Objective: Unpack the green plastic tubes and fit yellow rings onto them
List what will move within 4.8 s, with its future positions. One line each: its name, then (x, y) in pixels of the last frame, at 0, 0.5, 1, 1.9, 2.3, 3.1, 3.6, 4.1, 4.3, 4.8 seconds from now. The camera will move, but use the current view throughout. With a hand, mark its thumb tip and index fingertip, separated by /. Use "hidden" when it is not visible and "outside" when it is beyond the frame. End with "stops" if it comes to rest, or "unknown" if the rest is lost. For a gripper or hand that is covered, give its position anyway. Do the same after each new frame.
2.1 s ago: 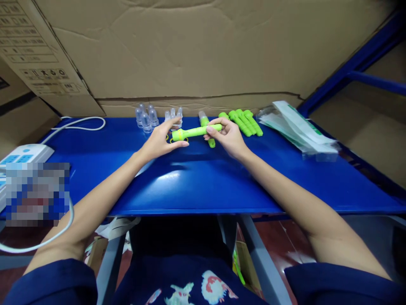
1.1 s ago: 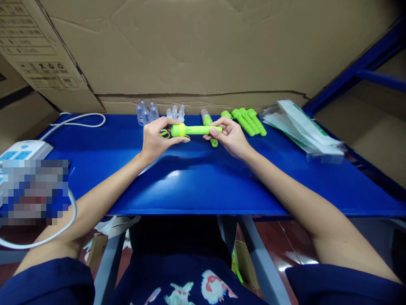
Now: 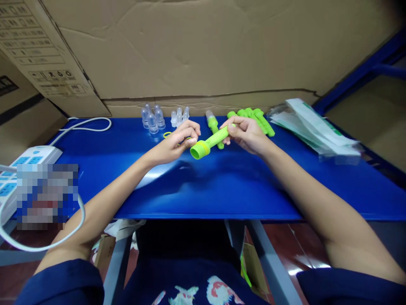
green plastic tube: (213, 141) (225, 123) (209, 131) (209, 141) (213, 145) (225, 124) (207, 135) (206, 131) (206, 132) (191, 133)
yellow ring: (204, 148) (212, 127) (195, 135) (198, 149) (205, 155) (219, 126) (195, 139) (193, 133) (192, 133) (176, 127)
left hand: (200, 141)/(193, 147) (190, 134)/(191, 123) (199, 145)/(195, 127) (202, 160)/(190, 149) (199, 153)/(196, 156) (185, 136)/(180, 143) (202, 148)/(200, 128) (200, 143)/(191, 127) (199, 142)/(189, 128) (193, 130)/(189, 123)
right hand: (226, 130)/(222, 131) (243, 114)/(243, 116) (225, 126)/(226, 126) (222, 128)/(221, 131) (221, 130)/(218, 134) (239, 111)/(239, 117) (223, 124)/(223, 128) (224, 123)/(224, 126) (223, 124)/(223, 127) (206, 139)/(210, 137)

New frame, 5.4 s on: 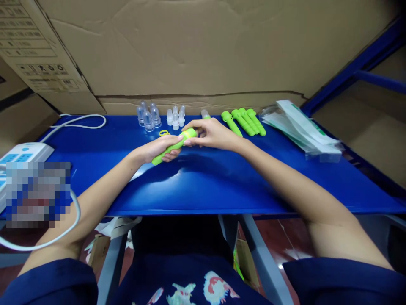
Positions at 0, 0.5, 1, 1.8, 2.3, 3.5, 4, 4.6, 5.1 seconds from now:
green plastic tube: (174, 147) (163, 153) (174, 150) (168, 142) (170, 141) (220, 118) (221, 120) stops
green plastic tube: (207, 119) (207, 119) (207, 119) (207, 119) (207, 119) (207, 119) (207, 119) (213, 126) (217, 111)
clear plastic dome cap: (205, 114) (205, 114) (205, 114) (205, 114) (205, 114) (205, 114) (205, 114) (190, 124) (172, 134)
yellow ring: (186, 136) (181, 147) (187, 142) (181, 130) (185, 129) (185, 138) stops
yellow ring: (208, 121) (208, 121) (208, 121) (208, 121) (208, 121) (208, 121) (208, 121) (200, 125) (206, 110)
left hand: (189, 136)/(182, 148) (182, 144)/(176, 163) (189, 139)/(185, 153) (180, 128)/(182, 143) (179, 129)/(182, 144) (189, 138)/(187, 127) (189, 129)/(193, 124) (200, 134)/(197, 127) (181, 130)/(180, 128)
right hand: (183, 147)/(182, 134) (182, 160)/(183, 152) (188, 148)/(186, 140) (188, 133)/(191, 136) (192, 128)/(193, 130) (212, 130)/(225, 133) (213, 122)/(221, 120) (210, 133)/(210, 130) (216, 118)/(215, 111)

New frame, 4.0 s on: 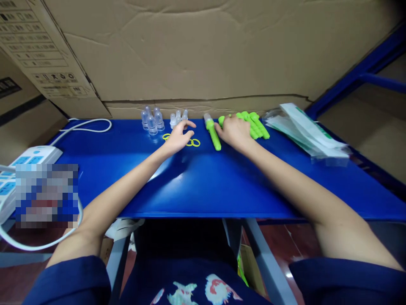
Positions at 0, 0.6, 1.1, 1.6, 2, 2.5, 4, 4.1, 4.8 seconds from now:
green plastic tube: (213, 135) (217, 129) (220, 115) (215, 128) (218, 130) (218, 131) (212, 137) (209, 138) (201, 146)
clear plastic dome cap: (207, 117) (192, 128) (175, 138) (155, 131) (167, 123) (164, 116) (144, 112) (147, 111) (147, 111)
small white plastic nozzle: hidden hidden (178, 130) (159, 130) (172, 121) (174, 117) (171, 119) stops
yellow ring: (210, 125) (203, 129) (208, 115) (205, 129) (206, 131) (206, 132) (201, 137) (200, 137) (191, 142)
left hand: (191, 132)/(195, 128) (203, 138)/(199, 131) (184, 134)/(183, 132) (159, 138)/(155, 127) (176, 132)/(169, 123) (176, 123)/(171, 116) (162, 118)/(151, 108) (171, 124)/(162, 115) (195, 148)/(194, 138)
right hand: (215, 125)/(223, 124) (212, 137)/(212, 134) (218, 122)/(216, 115) (215, 135)/(213, 131) (217, 137)/(214, 132) (217, 138)/(214, 133) (211, 143)/(210, 139) (208, 144)/(207, 141) (199, 152)/(199, 148)

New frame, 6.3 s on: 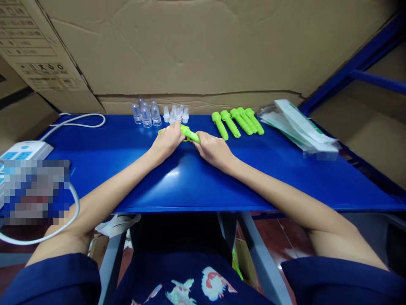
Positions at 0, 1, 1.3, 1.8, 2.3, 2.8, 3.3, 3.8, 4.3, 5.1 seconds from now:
green plastic tube: (190, 135) (212, 124) (216, 122) (215, 117) (214, 120) stops
yellow ring: (183, 130) (175, 126) (175, 126) (173, 127) (169, 132) (172, 132) (172, 132) (172, 132) (170, 132) hidden
yellow ring: (192, 138) (192, 138) (192, 138) (192, 138) (192, 138) (192, 138) (189, 139) (187, 137) (179, 141) (186, 134)
left hand: (179, 133)/(179, 130) (172, 129)/(171, 133) (168, 131)/(172, 131) (172, 134)/(173, 129) (171, 134)/(170, 135) (161, 140)/(164, 128) (166, 138)/(170, 131) (164, 135)/(169, 131) (170, 138)/(170, 132) (168, 141)/(166, 134)
right hand: (194, 142)/(196, 139) (209, 132)/(210, 124) (215, 133)/(212, 118) (213, 134)/(207, 123) (210, 133)/(207, 127) (204, 134)/(199, 130) (190, 142)/(184, 139) (186, 139)/(179, 130) (177, 142)/(170, 133) (185, 135)/(180, 126)

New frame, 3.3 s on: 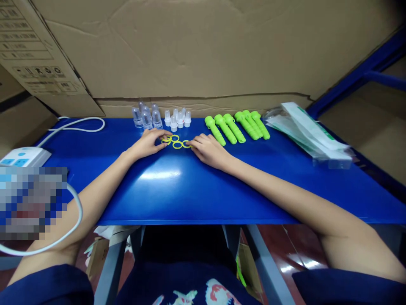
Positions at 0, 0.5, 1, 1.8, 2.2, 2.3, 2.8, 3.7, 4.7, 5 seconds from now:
yellow ring: (186, 144) (187, 143) (179, 145) (187, 138) (187, 138) (187, 138) (187, 138) (185, 138) (180, 136) (180, 136)
yellow ring: (192, 145) (189, 143) (180, 147) (187, 140) (187, 139) (187, 139) (188, 140) (186, 139) (180, 138) (180, 138)
yellow ring: (177, 145) (177, 145) (177, 145) (177, 145) (177, 145) (177, 145) (178, 138) (174, 138) stops
yellow ring: (166, 137) (167, 138) (166, 140) (165, 139) (167, 132) (172, 126) (176, 136) (174, 135) (172, 135) hidden
yellow ring: (167, 141) (167, 140) (167, 142) (165, 142) (167, 134) (172, 128) (175, 137) (174, 136) (171, 138) hidden
left hand: (167, 144)/(172, 136) (165, 140)/(170, 136) (171, 143)/(172, 137) (169, 146)/(168, 139) (168, 134)/(170, 129) (171, 130)/(173, 122) (176, 140)/(179, 130) (173, 139)/(177, 133) (175, 139)/(174, 133) (173, 131)/(175, 130)
right hand: (192, 147)/(186, 144) (188, 144)/(181, 135) (179, 147)/(171, 138) (187, 141)/(181, 131) (186, 140)/(180, 131) (186, 140)/(181, 131) (185, 141)/(181, 130) (185, 141)/(179, 130) (181, 139)/(179, 126) (208, 124)/(205, 120)

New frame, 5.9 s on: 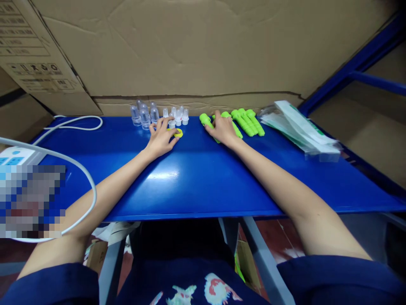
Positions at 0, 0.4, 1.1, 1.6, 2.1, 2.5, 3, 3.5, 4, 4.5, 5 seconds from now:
green plastic tube: (209, 126) (210, 117) (196, 111) (190, 114) (195, 122) (200, 138) (203, 144) (201, 145) (201, 142) (197, 140) (194, 138)
yellow ring: hidden (177, 130) (177, 112) (179, 108) (182, 113) (189, 120) stops
left hand: (178, 138)/(179, 136) (178, 133)/(178, 134) (175, 102)/(178, 108) (177, 108)/(178, 110) (183, 115)/(183, 113) (188, 120)/(188, 120) stops
right hand: (205, 123)/(210, 115) (206, 117)/(211, 100) (196, 120)/(195, 105) (187, 124)/(186, 114) (188, 126)/(189, 115) (187, 125)/(184, 114) (183, 127)/(185, 119) (184, 126)/(188, 120) (185, 124)/(187, 119) (187, 124)/(188, 119) (191, 123)/(189, 119)

